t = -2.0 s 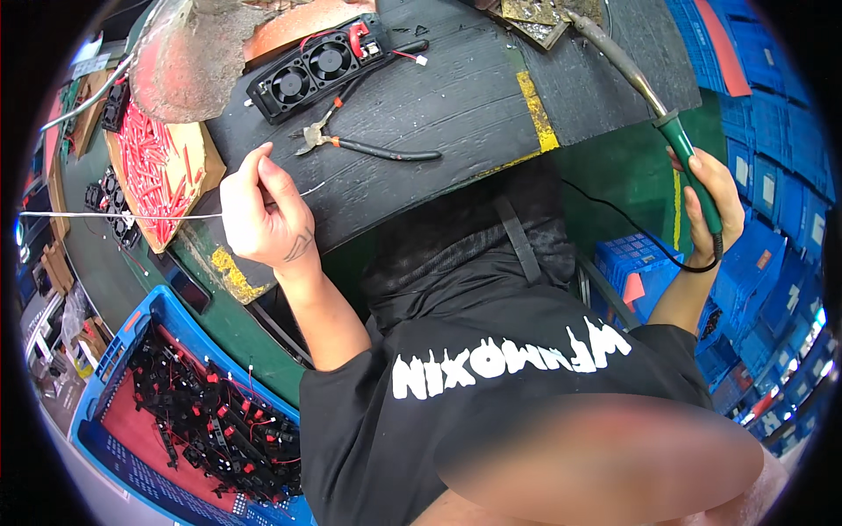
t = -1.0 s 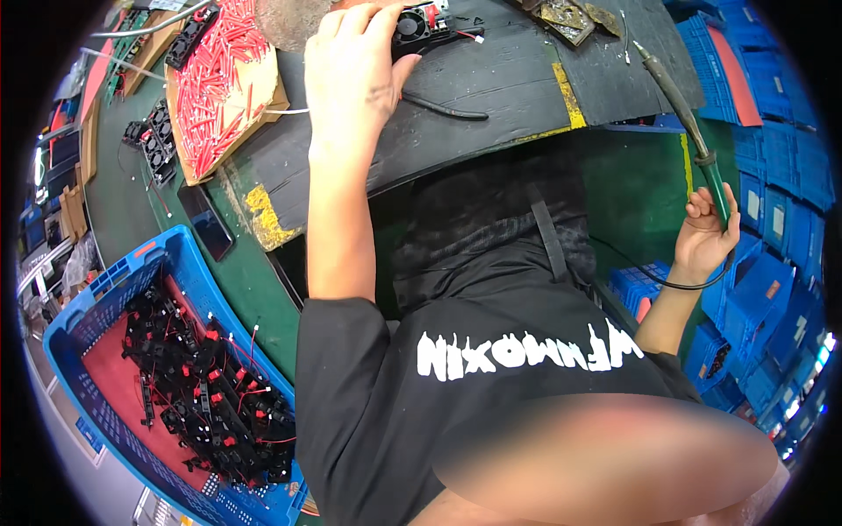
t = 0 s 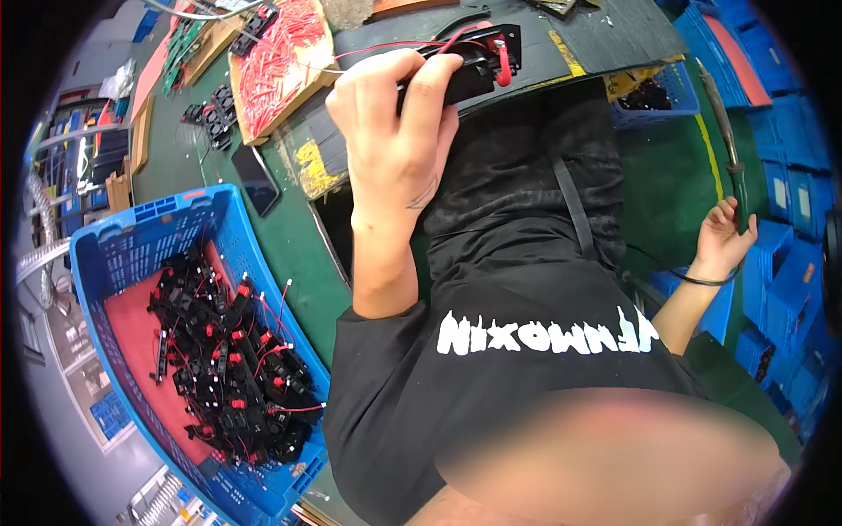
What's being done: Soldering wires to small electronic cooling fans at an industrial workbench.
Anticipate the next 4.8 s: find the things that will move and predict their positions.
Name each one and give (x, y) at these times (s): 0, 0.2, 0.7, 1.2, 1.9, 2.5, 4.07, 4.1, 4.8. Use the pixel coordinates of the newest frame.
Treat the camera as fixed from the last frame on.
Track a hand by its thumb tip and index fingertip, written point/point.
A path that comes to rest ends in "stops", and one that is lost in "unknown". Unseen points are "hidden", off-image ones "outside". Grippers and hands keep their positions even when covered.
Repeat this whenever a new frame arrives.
green-handled soldering iron: (734, 164) (728, 157) (685, 79) (684, 87) (661, 35) (651, 35) (699, 81) (698, 81) (687, 66)
long silver solder wire: (279, 53) (308, 69) (274, 46) stops
black dual-fan assembly: (454, 68) (417, 101) (256, 143) (269, 27) hidden hidden (267, 22) stops
black dual-fan assembly: hidden hidden hidden hidden hidden (167, 302) (405, 25) (407, 27) (414, 24)
left hand: (443, 102)/(455, 59) (418, 132)/(403, 87) (279, 153)/(243, 143) (276, 41)/(261, 26) (215, 192)/(209, 186) (181, 294)/(165, 315) (406, 42)/(366, 20) (407, 45)/(368, 23) (439, 17)/outside
right hand: (750, 215)/(734, 200) (743, 203)/(728, 191) (716, 120)/(699, 117) (714, 126)/(698, 122) (694, 79)/(679, 74) (691, 73)/(667, 51) (720, 118)/(700, 93) (720, 117)/(699, 92) (713, 100)/(688, 77)

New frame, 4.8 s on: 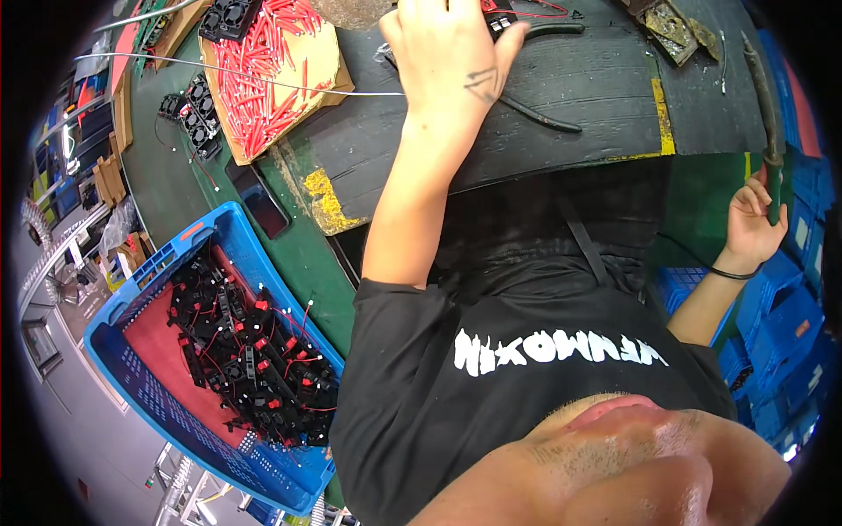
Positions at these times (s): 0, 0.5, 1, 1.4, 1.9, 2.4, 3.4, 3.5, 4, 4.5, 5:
green-handled soldering iron: (774, 155) (772, 151) (772, 156) (773, 155) (773, 154) (772, 153) (773, 158) (775, 162) (775, 164) (765, 171) (733, 125)
long silver solder wire: (243, 74) (243, 74) (243, 74) (243, 74) (243, 74) (243, 74) (243, 74) (243, 74) (243, 74) (241, 78) (296, 74)
black dual-fan assembly: (467, 26) (454, 29) (453, 38) (455, 39) (456, 39) (461, 46) (494, 10) (494, 18) (490, 15) (480, 23) (480, 23)
left hand: (507, 20)/outside outside outside outside (504, 28)/outside (487, 62)/outside (521, 37)/outside (522, 41)/outside (527, 40)/outside (423, 93)/(420, 64) (446, 59)/(458, 37)
right hand: (781, 207)/(769, 165) (781, 203)/(770, 163) (780, 205)/(771, 170) (781, 206)/(772, 170) (782, 206)/(772, 168) (782, 207)/(772, 164) (781, 210)/(772, 171) (782, 213)/(773, 174) (791, 217)/(780, 175) (799, 231)/(787, 189) (810, 209)/(779, 149)

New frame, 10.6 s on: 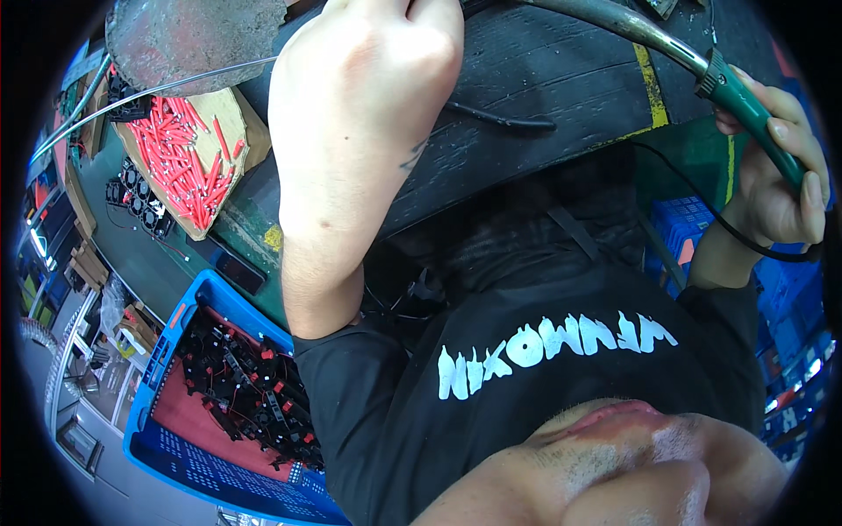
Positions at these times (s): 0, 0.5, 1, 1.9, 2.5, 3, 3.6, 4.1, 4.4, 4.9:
green-handled soldering iron: hidden hidden (739, 87) (754, 115) (746, 115) (723, 105) (693, 85) (692, 85) stops
long silver solder wire: (217, 71) (208, 156) (158, 274) (138, 261) stops
left hand: (439, 25)/(444, 4) (388, 60)/(411, 29) (259, 188)/(245, 186) (204, 110)/(196, 108) (269, 176)/(238, 156) outside outside outside outside outside

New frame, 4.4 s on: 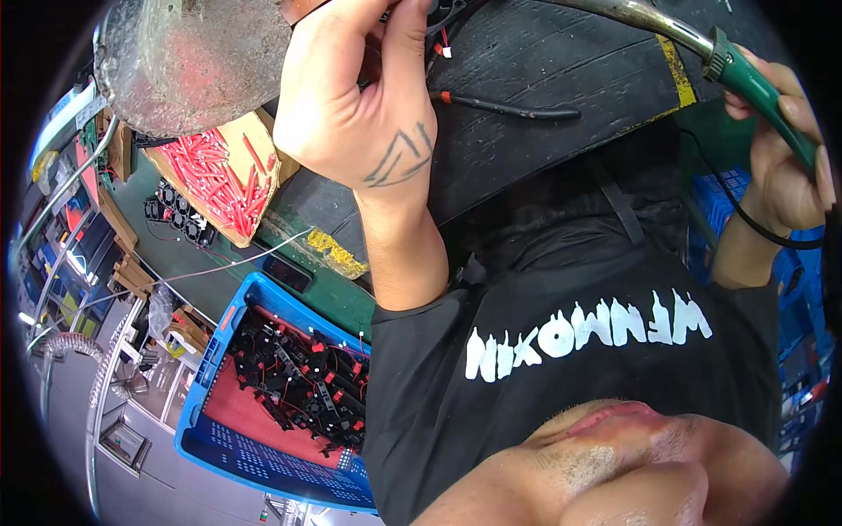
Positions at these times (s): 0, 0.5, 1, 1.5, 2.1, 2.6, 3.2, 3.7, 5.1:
green-handled soldering iron: (713, 55) (710, 53) (709, 52) (709, 51) (706, 52) (704, 53) (704, 61) (700, 61) (696, 62)

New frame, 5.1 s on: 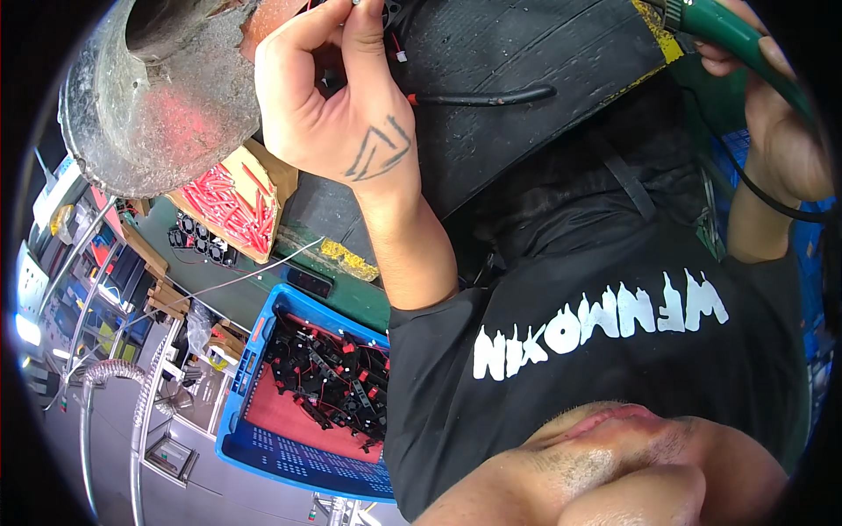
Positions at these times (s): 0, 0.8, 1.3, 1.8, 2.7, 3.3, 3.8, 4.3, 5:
long silver solder wire: (208, 289) (208, 289) (208, 289) (208, 289) (208, 289) (208, 289) (208, 289) (195, 290) (224, 268)
short red wire: hidden hidden outside outside (370, 3) (371, 0) outside hidden hidden
left hand: outside outside outside outside outside outside outside (309, 267)/(304, 247) (329, 146)/(296, 140)

